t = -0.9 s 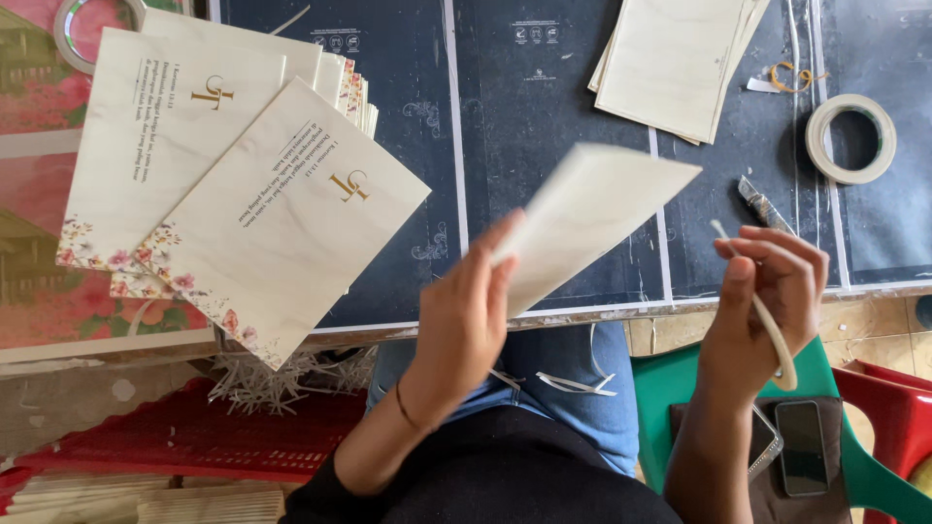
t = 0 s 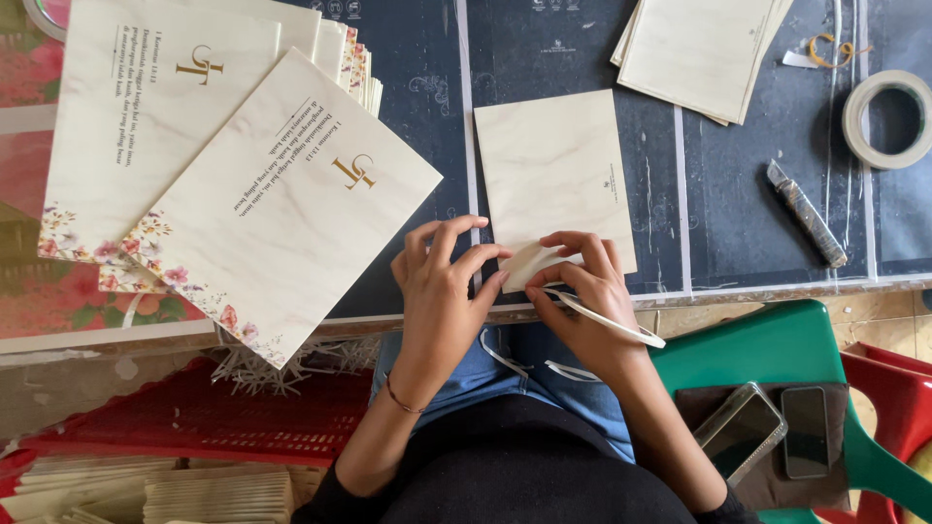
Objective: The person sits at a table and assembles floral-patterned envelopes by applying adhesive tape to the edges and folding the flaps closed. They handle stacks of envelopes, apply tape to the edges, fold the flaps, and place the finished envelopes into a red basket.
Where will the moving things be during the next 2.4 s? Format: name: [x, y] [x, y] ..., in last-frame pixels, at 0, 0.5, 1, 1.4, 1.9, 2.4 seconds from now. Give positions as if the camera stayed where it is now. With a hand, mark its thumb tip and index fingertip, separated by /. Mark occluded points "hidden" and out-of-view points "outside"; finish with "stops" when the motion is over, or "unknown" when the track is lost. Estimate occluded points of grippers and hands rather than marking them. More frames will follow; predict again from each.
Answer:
thin white tape roll: [604, 317] [624, 324] [711, 300] [685, 310] [570, 342] [607, 336]
left hand: [505, 275]/[506, 259] [512, 287]/[504, 257] [514, 286]/[502, 258] [508, 279]/[498, 250] [505, 266]/[495, 254] [512, 301]/[495, 255]
right hand: [530, 292]/[538, 287] [554, 278]/[563, 279] [641, 253]/[657, 254] [624, 266]/[636, 275] [501, 305]/[510, 291] [537, 293]/[542, 290]

